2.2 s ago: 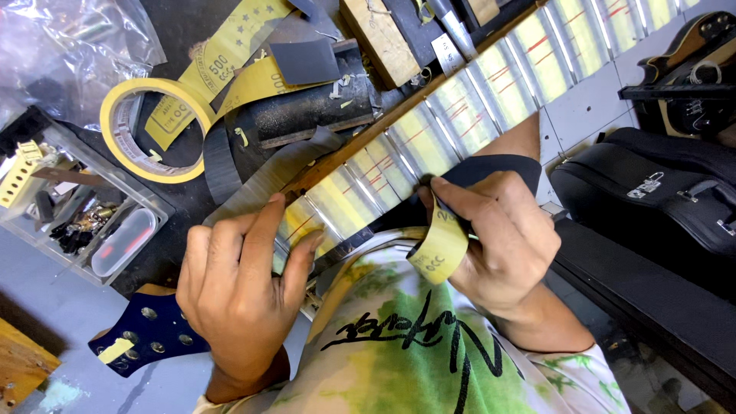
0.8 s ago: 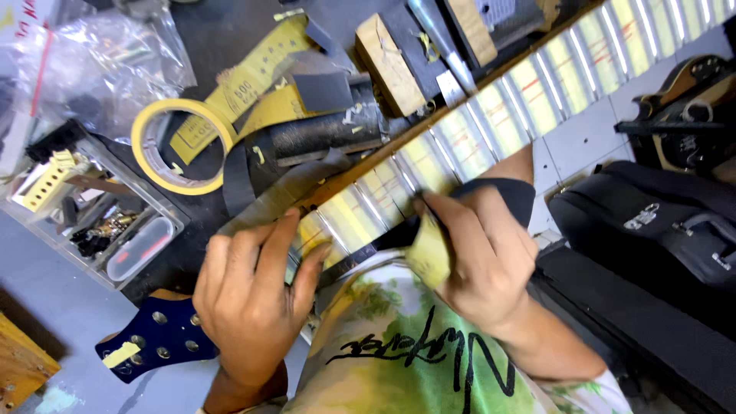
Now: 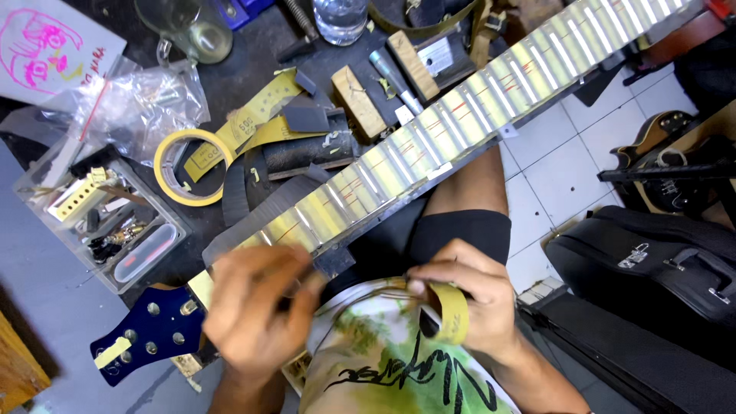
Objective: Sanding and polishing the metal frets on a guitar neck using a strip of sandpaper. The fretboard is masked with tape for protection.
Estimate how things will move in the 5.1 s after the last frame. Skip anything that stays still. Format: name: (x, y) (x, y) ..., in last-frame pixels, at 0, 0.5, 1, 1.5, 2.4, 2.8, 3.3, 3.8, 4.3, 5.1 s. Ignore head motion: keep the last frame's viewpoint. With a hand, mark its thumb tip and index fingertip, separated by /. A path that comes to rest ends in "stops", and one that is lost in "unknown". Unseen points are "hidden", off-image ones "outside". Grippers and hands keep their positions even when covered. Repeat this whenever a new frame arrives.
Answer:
yellow-backed 2000-grit sandpaper strip: (451, 313) (474, 359) (455, 353) (395, 337) (369, 267) (331, 239) (354, 261) (349, 258) (324, 229) (336, 238)
left hand: (320, 277)/(305, 262) (410, 354)/(415, 335) (409, 332)/(399, 323) (346, 303)/(361, 302) (298, 252)/(269, 225) (292, 252)/(266, 223) (296, 250)/(270, 224) (295, 251)/(269, 222) (287, 251)/(266, 221) (288, 249)/(264, 221)
right hand: (407, 289)/(408, 274) (426, 358)/(422, 324) (417, 340)/(412, 321) (373, 322)/(365, 296) (352, 236)/(365, 219) (318, 247)/(347, 199) (335, 252)/(360, 218) (335, 245)/(354, 215) (303, 214)/(337, 192) (339, 206)/(346, 194)

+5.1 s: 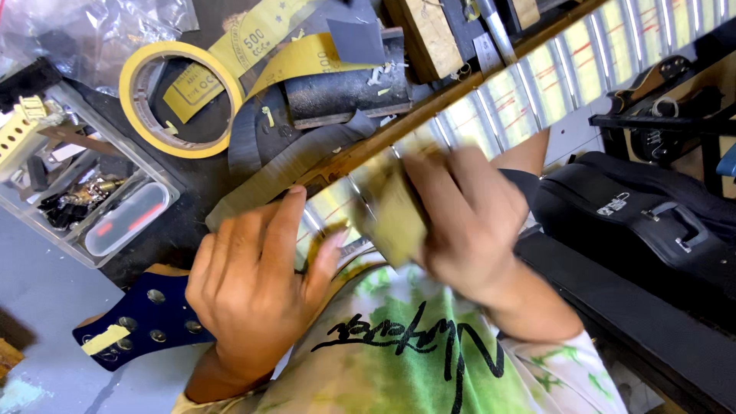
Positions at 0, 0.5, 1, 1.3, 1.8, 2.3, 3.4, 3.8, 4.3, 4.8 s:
yellow-backed 2000-grit sandpaper strip: (397, 219) (368, 186) (388, 215) (372, 192) (457, 273) (415, 234) (409, 239) (401, 230) (422, 258) (404, 235)
right hand: (404, 179)/(409, 160) (383, 135)/(402, 150) (393, 190)/(408, 162) (394, 136)/(390, 145) (423, 225)/(441, 214) (400, 182)/(406, 165) (394, 189)/(410, 167) (392, 193)/(410, 164) (414, 231)/(426, 194) (395, 189)/(408, 176)

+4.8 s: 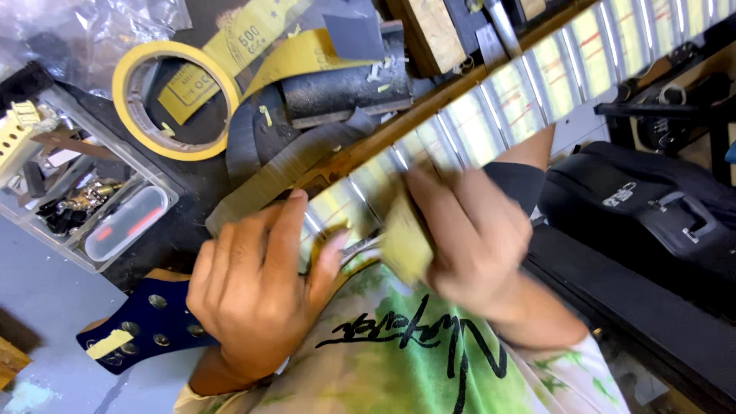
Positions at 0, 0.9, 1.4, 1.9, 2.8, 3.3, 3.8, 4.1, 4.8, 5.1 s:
yellow-backed 2000-grit sandpaper strip: (405, 239) (446, 255) (419, 244) (373, 184) (413, 234) (471, 281) (554, 256) (579, 262) (448, 383) (426, 413)
taped guitar neck with blue headstock: (485, 120) (487, 122) (490, 118) (491, 108) (496, 114) (499, 123) (527, 96) (523, 102) (454, 164) (454, 164)
left hand: (345, 237)/(301, 197) (346, 236)/(302, 198) (345, 232)/(302, 200) (342, 228)/(302, 200) (338, 227)/(294, 198) (334, 213)/(293, 198) (335, 215)/(301, 199) (338, 213)/(302, 198) (394, 399)/(399, 378) outside/(365, 386)
right hand: (396, 193)/(409, 178) (418, 215)/(434, 194) (399, 198)/(416, 174) (371, 143)/(391, 137) (399, 193)/(417, 186) (441, 266)/(448, 245) (490, 236)/(501, 213) (526, 236)/(512, 210) (412, 368)/(401, 343) (377, 400)/(374, 373)

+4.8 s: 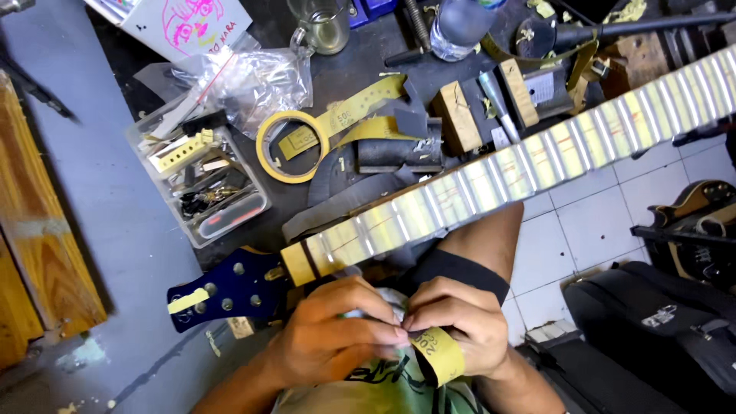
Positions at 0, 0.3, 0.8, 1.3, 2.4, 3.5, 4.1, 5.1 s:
yellow-backed 2000-grit sandpaper strip: (439, 352) (419, 375) (424, 374) (432, 323) (392, 270) (402, 291) (375, 230) (399, 279)
taped guitar neck with blue headstock: (460, 194) (460, 194) (460, 194) (460, 194) (477, 171) (485, 176) stops
left hand: (396, 349)/(402, 337) (361, 357)/(375, 345) (398, 327)/(391, 323) (355, 297)/(343, 271) (345, 254)/(342, 238) (366, 270)/(345, 224) stops
right hand: (413, 337)/(408, 324) (382, 360)/(383, 344) (392, 344)/(399, 332) (398, 297)/(412, 277) (389, 229)/(401, 223) (401, 240)/(406, 235) (380, 189)/(385, 185) (392, 235)/(403, 229)

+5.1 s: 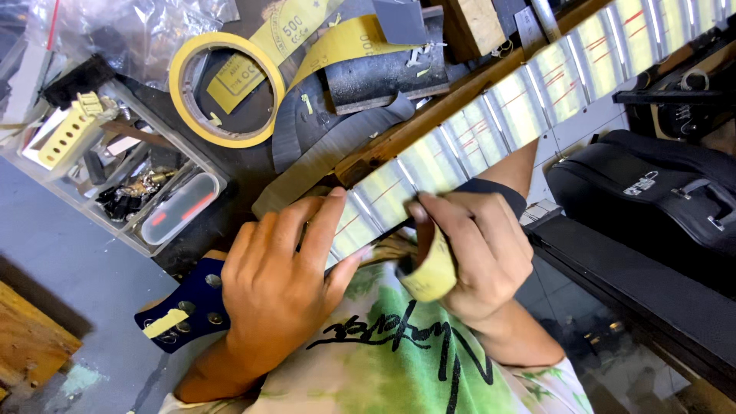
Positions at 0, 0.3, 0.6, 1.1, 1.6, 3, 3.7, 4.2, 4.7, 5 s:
yellow-backed 2000-grit sandpaper strip: (431, 267) (427, 256) (386, 210) (453, 273) (427, 265) (395, 227) (368, 202) (457, 270) (397, 226) (438, 266)
right hand: (410, 209)/(422, 196) (405, 210)/(418, 191) (381, 155)/(387, 141) (407, 234)/(432, 207) (415, 218)/(427, 199) (397, 199)/(405, 170) (377, 164)/(386, 160) (429, 254)/(456, 213) (393, 200)/(401, 164) (410, 257)/(435, 202)

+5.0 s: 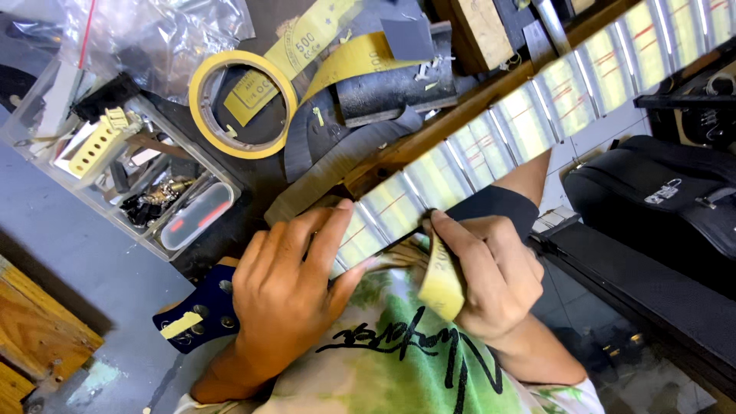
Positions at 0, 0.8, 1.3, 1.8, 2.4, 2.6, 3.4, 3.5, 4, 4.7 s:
yellow-backed 2000-grit sandpaper strip: (442, 278) (429, 267) (387, 209) (425, 254) (490, 389) (489, 385) (437, 369) (427, 370) (410, 296) (362, 265)
taped guitar neck with blue headstock: (541, 112) (542, 111) (540, 110) (541, 110) (541, 122) (541, 122) (541, 122) (541, 122) (530, 109) (526, 111)
left hand: (371, 264)/(348, 206) (371, 263)/(348, 206) (372, 262)/(344, 205) (379, 263)/(345, 204) (448, 387)/(455, 369) (448, 379)/(452, 368) (398, 349)/(408, 333) (386, 351)/(400, 333) (302, 282)/(291, 253) (299, 284)/(290, 245)
right hand: (414, 269)/(439, 214) (409, 256)/(434, 206) (391, 172)/(398, 152) (409, 234)/(433, 194) (450, 372)/(457, 346) (458, 374)/(451, 347) (413, 351)/(414, 323) (399, 347)/(405, 321) (380, 271)/(394, 241) (345, 253)/(372, 210)

